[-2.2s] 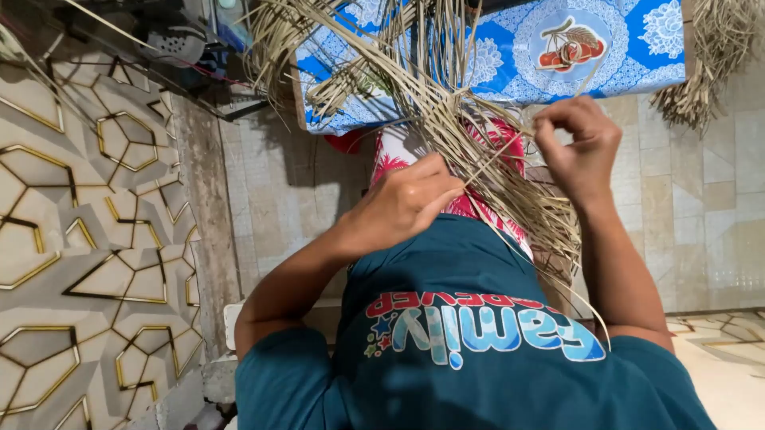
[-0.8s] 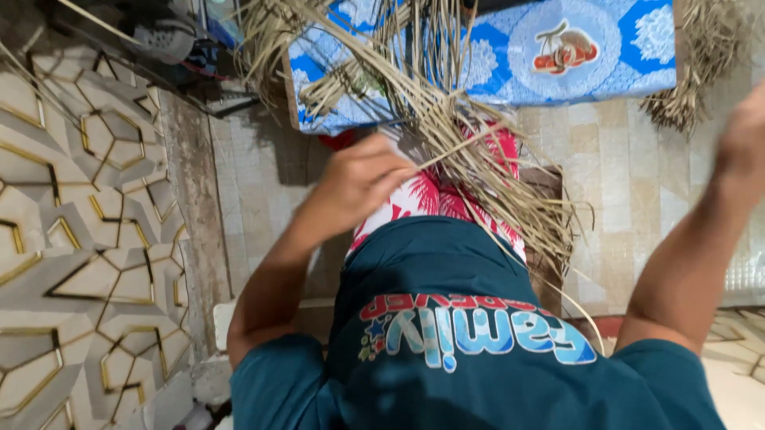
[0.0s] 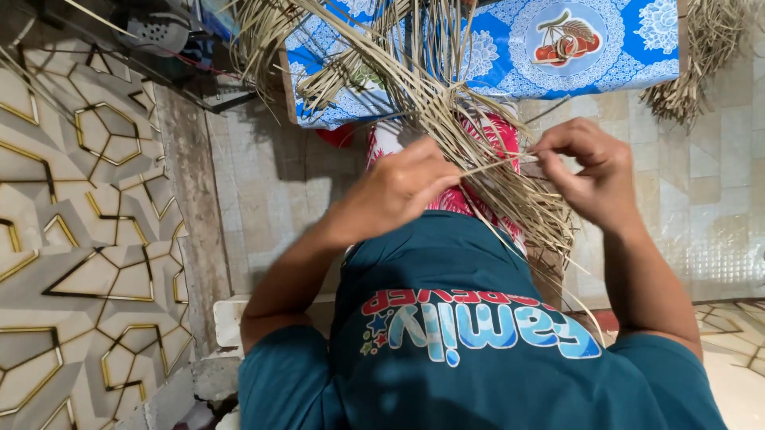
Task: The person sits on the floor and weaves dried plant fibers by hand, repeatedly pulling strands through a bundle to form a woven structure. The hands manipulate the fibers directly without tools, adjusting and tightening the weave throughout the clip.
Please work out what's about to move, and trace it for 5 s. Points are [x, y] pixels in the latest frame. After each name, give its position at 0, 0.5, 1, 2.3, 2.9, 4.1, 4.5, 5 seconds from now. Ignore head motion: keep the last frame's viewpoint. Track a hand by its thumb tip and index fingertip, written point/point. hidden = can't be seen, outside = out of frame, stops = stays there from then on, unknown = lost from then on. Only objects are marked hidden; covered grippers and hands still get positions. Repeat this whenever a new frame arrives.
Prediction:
single dried fiber strand: [500, 161] [505, 118] [454, 57] [567, 167] [503, 120] [421, 109] [423, 105] [424, 102]
left hand: [453, 181]/[460, 178] [376, 157]/[383, 153] [391, 130]/[399, 126] [457, 243]/[468, 238] [472, 188]/[482, 181] [406, 124]/[406, 106] [413, 113]/[416, 113] [408, 117]/[412, 117]
right hand: [537, 152]/[534, 156] [638, 81]/[631, 83] [691, 98]/[653, 113] [734, 12]/[723, 47] [505, 178]/[512, 147] [431, 106]/[434, 103] [428, 104]/[435, 101] [443, 90]/[446, 89]

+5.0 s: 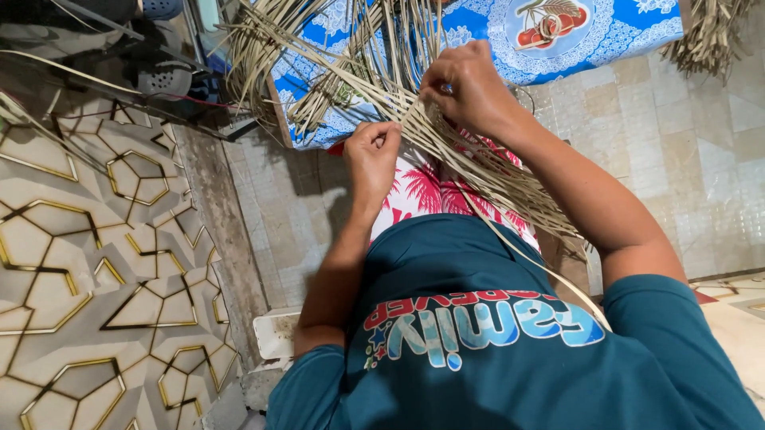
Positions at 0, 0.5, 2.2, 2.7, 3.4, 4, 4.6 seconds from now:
right hand: [427, 95]/[429, 94] [433, 126]/[436, 127] [425, 145]/[434, 143] [598, 85]/[590, 85] [446, 119]/[437, 100] [412, 135]/[402, 125] [407, 118]/[405, 118]

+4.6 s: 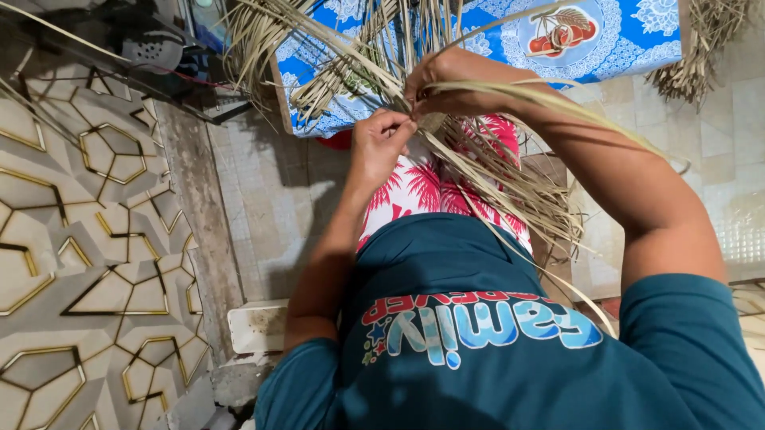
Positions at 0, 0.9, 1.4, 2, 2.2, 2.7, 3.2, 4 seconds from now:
left hand: [412, 124]/[416, 124] [412, 125]/[418, 118] [406, 123]/[413, 123] [407, 122]/[414, 125] [406, 131]/[407, 130] [402, 133]/[403, 133] [408, 130]/[413, 132] [411, 135]/[412, 140]
right hand: [417, 113]/[415, 113] [408, 114]/[411, 111] [410, 113]/[422, 116] [414, 124]/[411, 111] [410, 102]/[407, 116] [412, 117]/[412, 119] [417, 123]/[420, 131] [405, 129]/[408, 122]

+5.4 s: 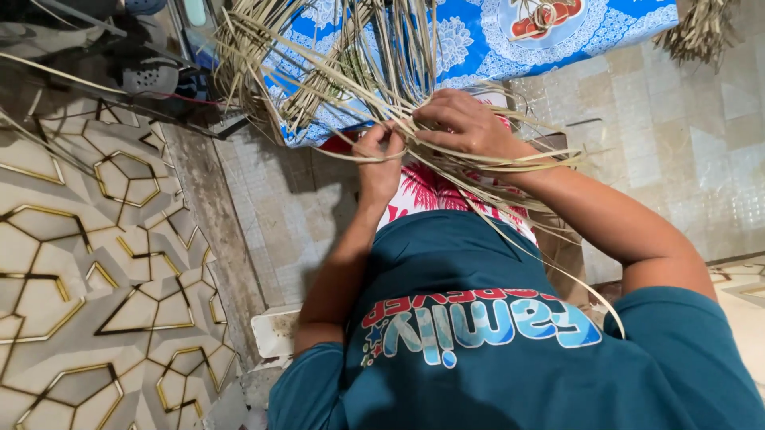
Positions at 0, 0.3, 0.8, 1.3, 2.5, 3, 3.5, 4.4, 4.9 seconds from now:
partly woven dried fiber piece: [410, 124] [412, 130] [417, 134] [422, 135] [415, 135] [411, 131] [407, 124] [408, 125] [414, 122]
left hand: [406, 125]/[411, 126] [401, 130]/[407, 136] [400, 130]/[402, 129] [404, 136]/[405, 132] [402, 137]/[394, 132] [392, 124]/[399, 124] [404, 119]/[402, 123] [414, 125]/[409, 104] [391, 113]/[399, 110]
right hand: [418, 139]/[410, 136] [400, 128]/[398, 118] [412, 121]/[400, 121] [406, 124]/[408, 122] [395, 117]/[401, 111] [414, 117]/[411, 115] [415, 145]/[410, 144] [394, 170]/[396, 154] [485, 143]/[506, 156]

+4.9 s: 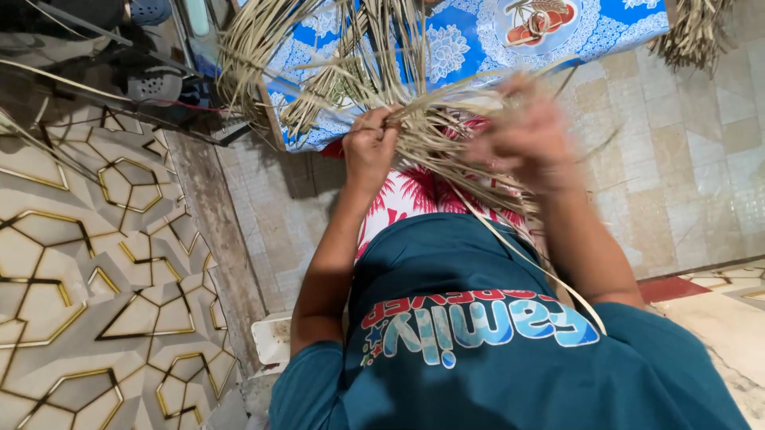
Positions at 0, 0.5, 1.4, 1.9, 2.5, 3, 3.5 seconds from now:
partly woven dried fiber piece: [414, 125] [413, 123] [408, 127] [402, 122] [370, 117] [376, 116] [377, 117]
left hand: [391, 117]/[399, 114] [402, 116]/[403, 113] outside [340, 136]/[363, 133] [335, 97]/[337, 108] [345, 93]/[349, 104] [343, 97]/[348, 106]

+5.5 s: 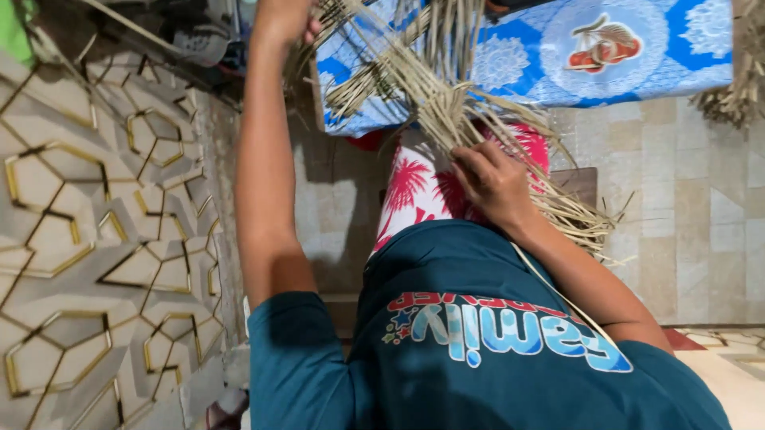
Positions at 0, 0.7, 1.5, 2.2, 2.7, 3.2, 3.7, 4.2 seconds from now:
single dried fiber strand: hidden hidden hidden hidden [357, 83] [222, 145] [61, 234] [500, 132]
left hand: outside [317, 109]/[321, 104] [337, 106]/[339, 97] [339, 102]/[340, 94] [342, 102]/[345, 101] [64, 266]/[58, 256] [12, 309]/[45, 263] [520, 182]/[524, 174]
right hand: [454, 164]/[453, 155] [485, 127]/[487, 119] [518, 64]/[516, 62] [434, 19]/[420, 11] [419, 45]/[406, 34] [415, 41]/[408, 29] [435, 33]/[416, 25] [519, 186]/[518, 159]

